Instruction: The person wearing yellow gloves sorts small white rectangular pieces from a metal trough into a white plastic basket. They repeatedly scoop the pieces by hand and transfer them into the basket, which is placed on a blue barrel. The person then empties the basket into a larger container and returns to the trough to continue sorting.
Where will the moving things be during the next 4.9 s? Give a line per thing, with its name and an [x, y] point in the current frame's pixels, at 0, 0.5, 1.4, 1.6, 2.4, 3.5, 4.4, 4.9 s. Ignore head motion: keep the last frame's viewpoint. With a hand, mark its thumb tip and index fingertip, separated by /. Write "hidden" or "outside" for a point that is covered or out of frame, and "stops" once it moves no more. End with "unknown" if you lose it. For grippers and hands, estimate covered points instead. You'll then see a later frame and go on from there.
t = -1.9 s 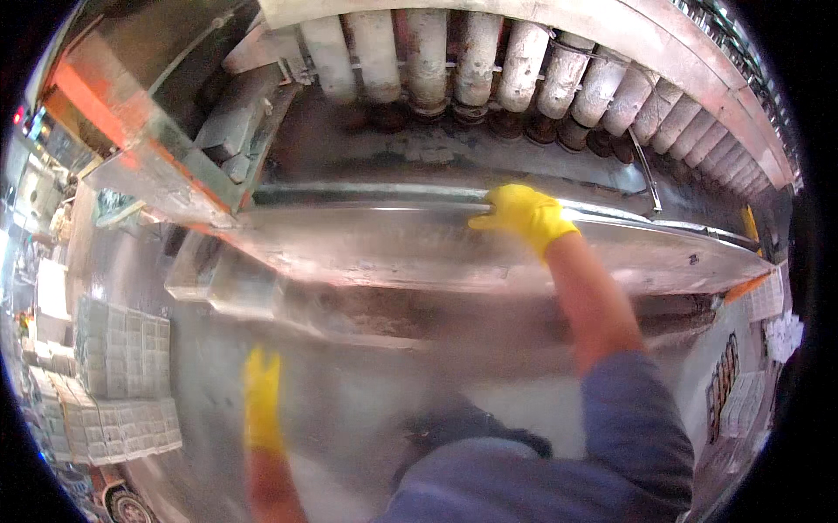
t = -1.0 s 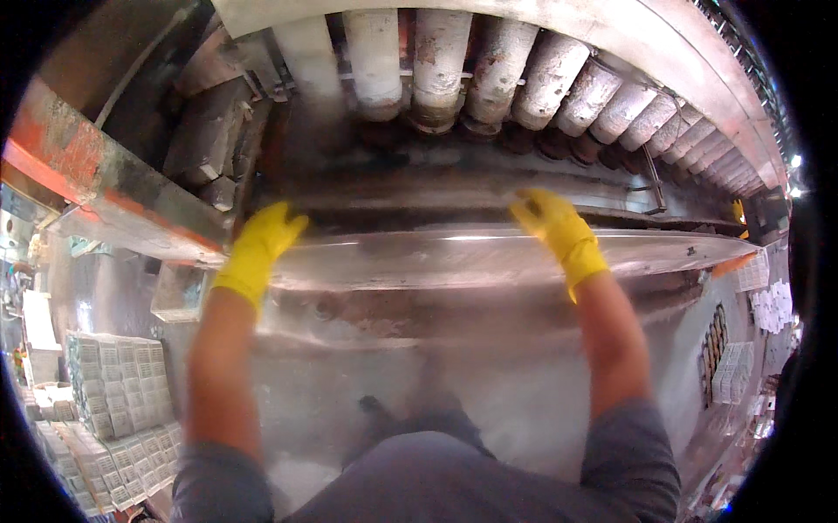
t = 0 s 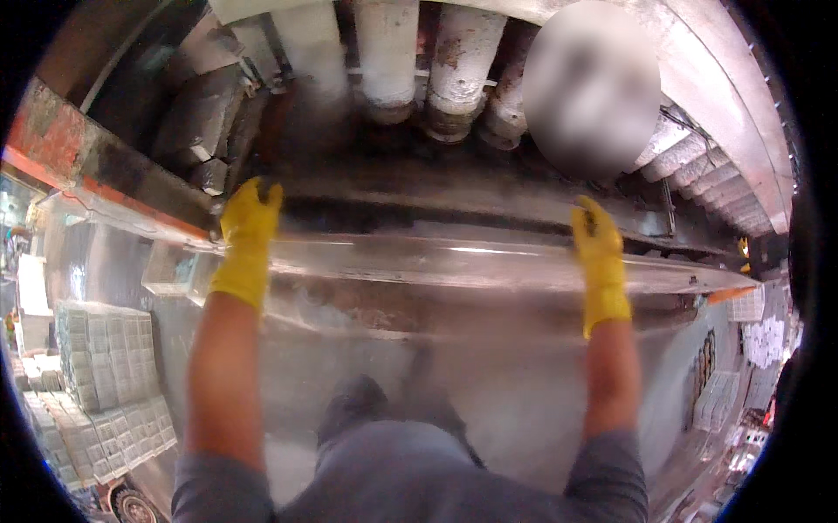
left hand: [276, 187]/[256, 178] [276, 211]/[256, 204] [266, 255]/[246, 245] [263, 267]/[243, 256] [271, 291]/[251, 280] [264, 256]/[243, 247] [267, 213]/[249, 205] [270, 189]/[250, 183]
right hand: [573, 212]/[583, 201] [613, 243]/[623, 240] [613, 266]/[625, 263] [613, 274]/[624, 269] [616, 299]/[626, 295] [614, 273]/[626, 270] [613, 247]/[623, 240] [611, 221]/[623, 219]

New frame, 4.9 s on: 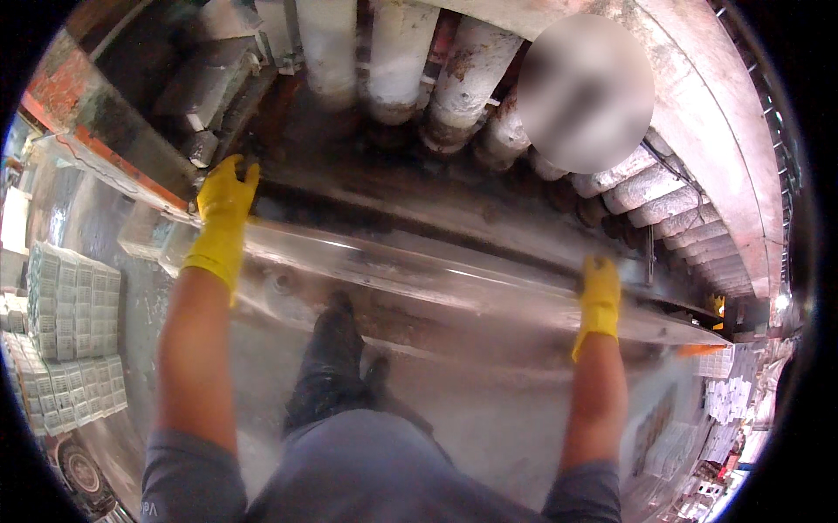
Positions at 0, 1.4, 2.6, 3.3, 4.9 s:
left hand: [254, 166]/[236, 157] [240, 201]/[224, 191] [226, 254]/[209, 241] [226, 266]/[209, 254] [241, 197]/[224, 187]
right hand: [587, 256]/[600, 256] [584, 283]/[597, 283] [579, 326]/[592, 323] [579, 335]/[590, 333] [584, 280]/[597, 279]

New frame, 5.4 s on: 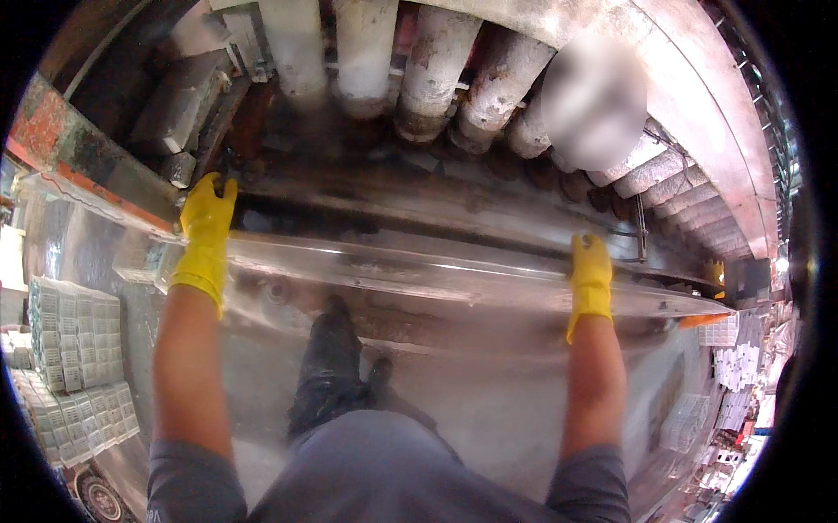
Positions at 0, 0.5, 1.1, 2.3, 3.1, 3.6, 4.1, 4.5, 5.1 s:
small white rectangular piece: hidden hidden hidden hidden hidden hidden [247, 192] [246, 198] [271, 282]
right hand: [575, 236]/[588, 236] [574, 215]/[587, 217] [575, 231]/[588, 233] [584, 277]/[594, 273] [505, 355]/[516, 337] [501, 386]/[515, 366] [499, 387]/[516, 366] [496, 374]/[512, 352] [516, 347]/[526, 330]

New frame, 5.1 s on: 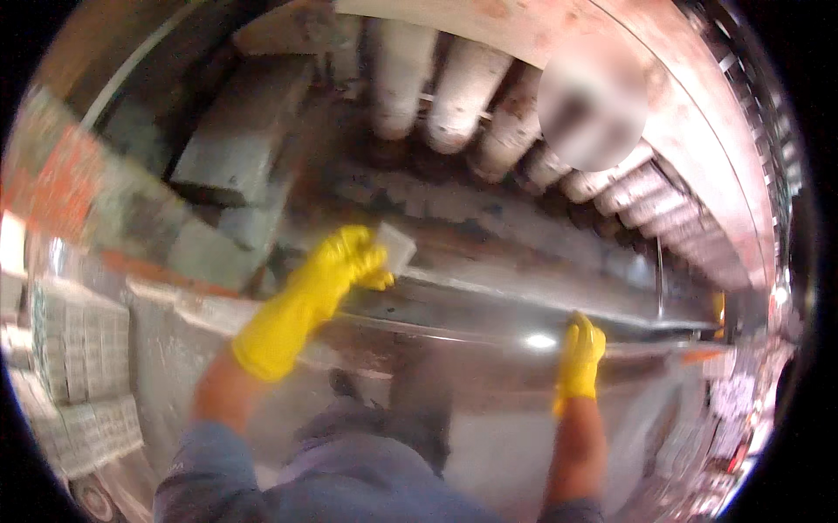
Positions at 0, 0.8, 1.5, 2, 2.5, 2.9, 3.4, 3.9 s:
left hand: [375, 251]/[377, 245] [334, 303]/[325, 264] [364, 222]/[358, 194] [356, 267]/[350, 236] [350, 284]/[346, 254] [349, 305]/[344, 272] [364, 234]/[351, 208] [330, 168]/[315, 154]
right hand: [570, 325]/[577, 311] [582, 271]/[582, 266] [576, 271]/[579, 259] [572, 306]/[576, 293] [568, 319]/[575, 305] [567, 334]/[575, 320] [562, 363]/[570, 348] [560, 388]/[566, 372]

